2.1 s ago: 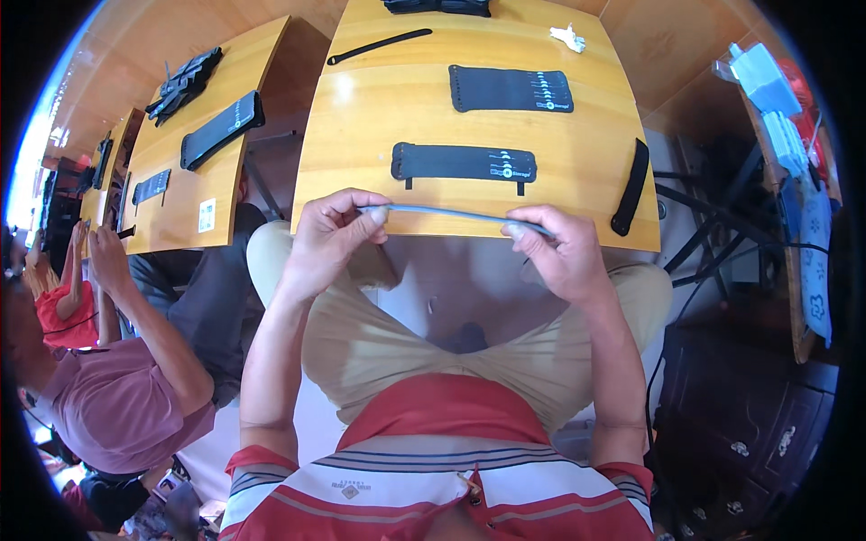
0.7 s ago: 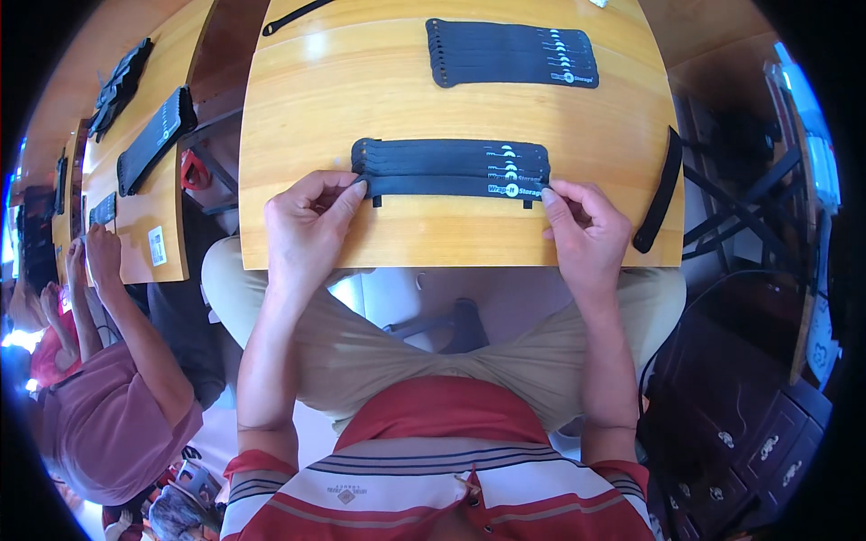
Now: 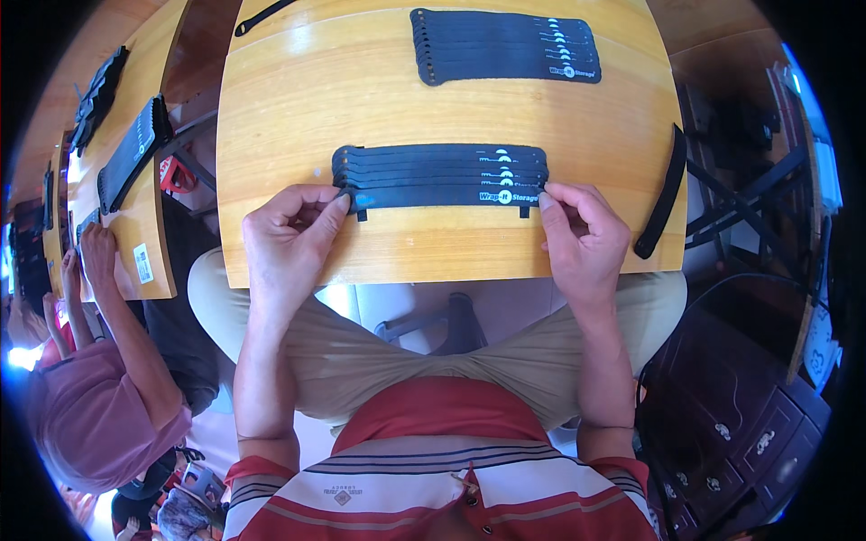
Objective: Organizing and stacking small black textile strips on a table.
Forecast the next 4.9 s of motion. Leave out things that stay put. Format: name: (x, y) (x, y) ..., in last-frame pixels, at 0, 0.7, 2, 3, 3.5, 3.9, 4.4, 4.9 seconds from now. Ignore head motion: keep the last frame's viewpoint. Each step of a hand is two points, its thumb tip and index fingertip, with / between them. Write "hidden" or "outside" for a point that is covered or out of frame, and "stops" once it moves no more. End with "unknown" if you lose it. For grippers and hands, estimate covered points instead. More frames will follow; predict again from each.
black hook-and-loop strap with logo: (444, 196) (444, 195) (438, 195) (439, 194) (442, 194) (444, 195) (448, 196) (491, 195)
left hand: (341, 201)/(338, 197) (345, 202)/(339, 198) (342, 206)/(341, 198) (341, 199)/(342, 191) (343, 202)/(339, 194) (340, 201)/(335, 194) (352, 209)/(364, 183) (476, 248)/(475, 184)

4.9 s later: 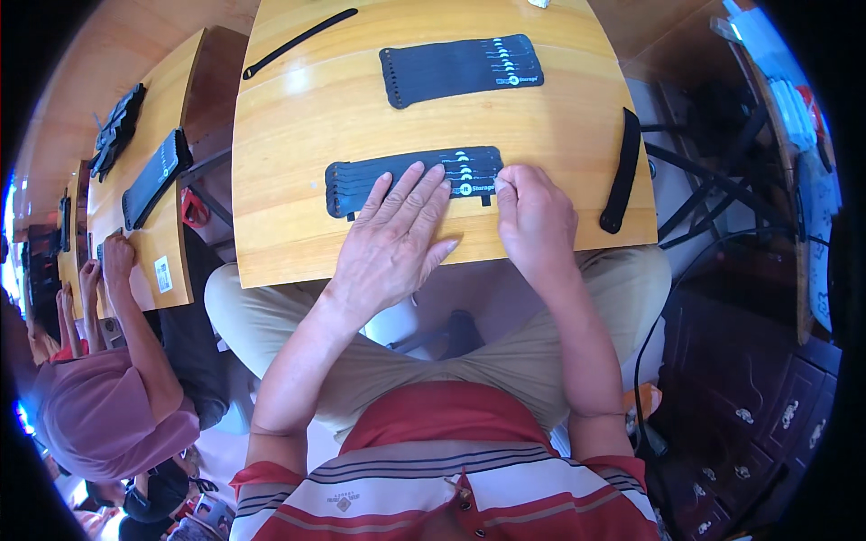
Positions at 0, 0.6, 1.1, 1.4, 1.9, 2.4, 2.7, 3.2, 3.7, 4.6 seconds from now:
black hook-and-loop strap with logo: (453, 191) (400, 199) (400, 199) (400, 199) (400, 199) (400, 199) (400, 199) (400, 199) (400, 199) hidden
black hook-and-loop strap with logo: (298, 39) (298, 39) (298, 39) (298, 39) (288, 34) (300, 83) (294, 86) (298, 93) (280, 143) (406, 184)
pile of black straps: hidden outside outside outside outside outside outside outside outside (310, 21)
left hand: (451, 242)/(442, 187) (448, 239)/(445, 181) (356, 260)/(343, 203) (274, 139)/(260, 115) (265, 77)/(261, 70) (287, 148)/(279, 135) (284, 141)/(274, 137) (282, 171)/(279, 156) (258, 206)/(252, 200) (330, 198)/(332, 198)
right hand: (504, 186)/(506, 179) (453, 214)/(462, 168) (444, 232)/(457, 174) (447, 236)/(457, 178) (452, 244)/(459, 187) (451, 235)/(458, 184) (403, 141)/(412, 118) (319, 43)/(321, 16) (320, 27)/outside (489, 189)/(478, 191)

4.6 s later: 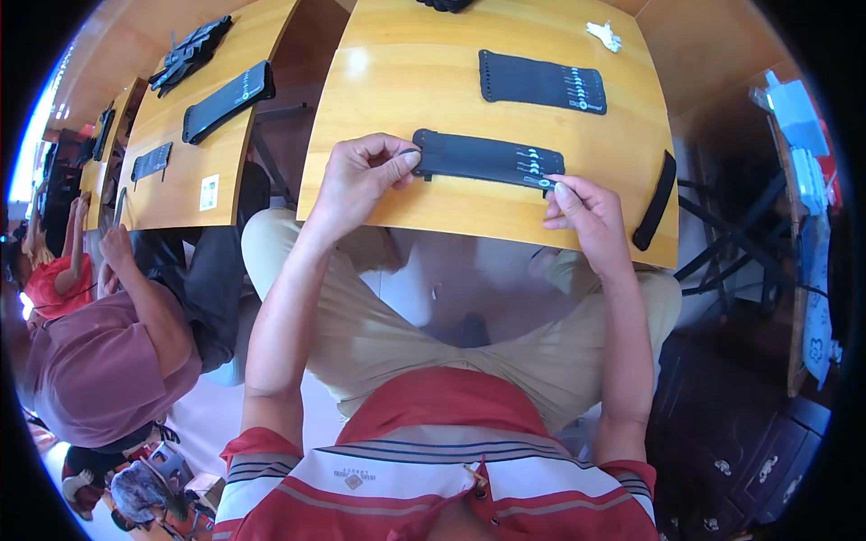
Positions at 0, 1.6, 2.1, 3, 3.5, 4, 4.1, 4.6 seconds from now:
black hook-and-loop strap with logo: (484, 165) (489, 184) stops
left hand: (418, 156)/(417, 157) (411, 180)/(404, 179) (411, 179)/(406, 179) (408, 179)/(407, 176) (407, 179)/(406, 178) stops
right hand: (554, 186)/(542, 187) (564, 200)/(566, 190) stops

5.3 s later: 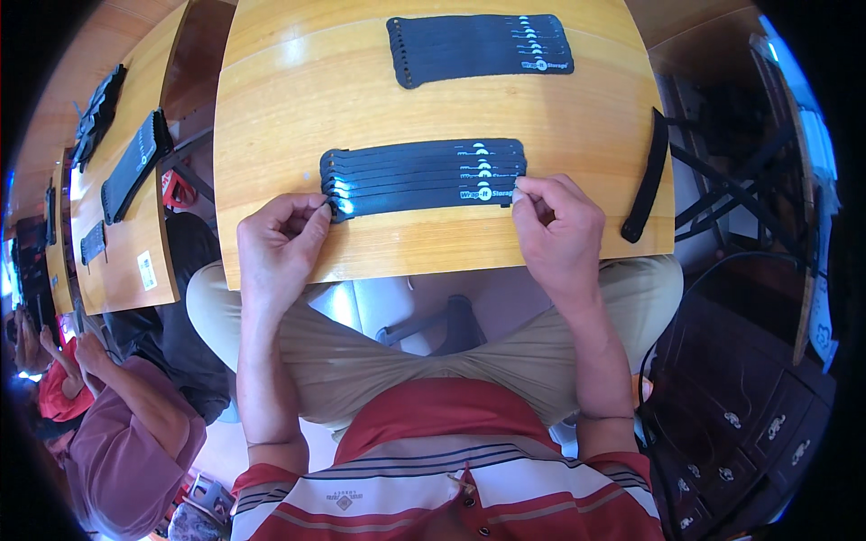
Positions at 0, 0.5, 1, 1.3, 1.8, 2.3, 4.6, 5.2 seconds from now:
small bundle of black straps: (649, 176) (649, 176) (649, 176) (649, 176) (652, 171) (613, 245) (432, 243) (463, 384)
left hand: (324, 212)/(323, 205) (326, 214)/(332, 190) (427, 244)/(412, 184) (395, 246)/(374, 185) (380, 248)/(344, 195) (505, 346)/(526, 327) (334, 249)/(341, 237) (411, 337)/(402, 325)
right hand: (523, 195)/(522, 186) (521, 189)/(519, 180) (433, 245)/(448, 188) (439, 253)/(453, 187) (589, 231)/(620, 204) (581, 318)/(588, 295) (540, 232)/(531, 225) (447, 324)/(432, 307)

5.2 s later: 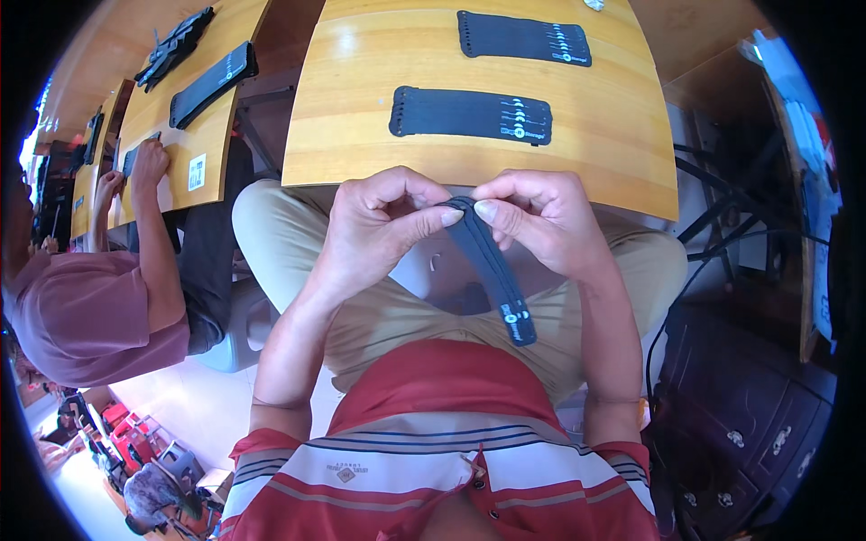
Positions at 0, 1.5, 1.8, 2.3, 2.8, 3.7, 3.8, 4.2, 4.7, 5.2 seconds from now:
small bundle of black straps: (492, 268) (505, 305) (504, 305) (502, 306) (485, 284) (526, 272) (544, 286) (511, 409) (561, 371) (561, 371)
black hook-and-loop strap with logo: hidden hidden hidden hidden hidden (581, 230) (618, 225) (711, 241) (706, 251) (605, 227)
left hand: (451, 216)/(444, 206) (489, 248)/(491, 228) (489, 252)/(487, 231) (482, 246)/(475, 233) (460, 242)/(465, 229) (495, 333)/(515, 329) (498, 355)/(520, 354) (499, 399)/(508, 389) (630, 159)/(619, 152) (583, 191)/(579, 184)
right hand: (484, 206)/(471, 197) (509, 228)/(497, 236) (508, 230)/(496, 241) (501, 228)/(490, 239) (497, 223)/(481, 226) (607, 187)/(598, 195) (648, 186)/(635, 191) (745, 212)/(735, 208) (738, 197)/(726, 195) (624, 216)/(610, 191)

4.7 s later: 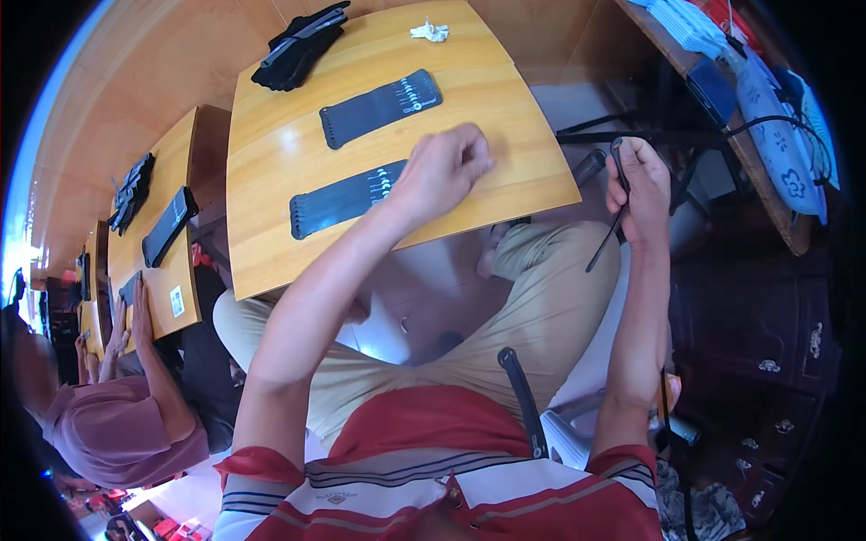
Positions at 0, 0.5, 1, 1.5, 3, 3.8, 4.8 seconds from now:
black hook-and-loop strap with logo: (616, 214) (478, 248) (375, 246) (365, 228) stops
left hand: (490, 172)/(478, 171) (443, 227)/(440, 222) (317, 245)/(316, 245) (304, 246)/(304, 245) stops
right hand: (624, 141)/(613, 146) (491, 229)/(475, 213) (439, 244)/(429, 236) (438, 205)/(434, 200) (429, 205)/(425, 199) (430, 198)/(428, 196) (428, 199)/(430, 194)

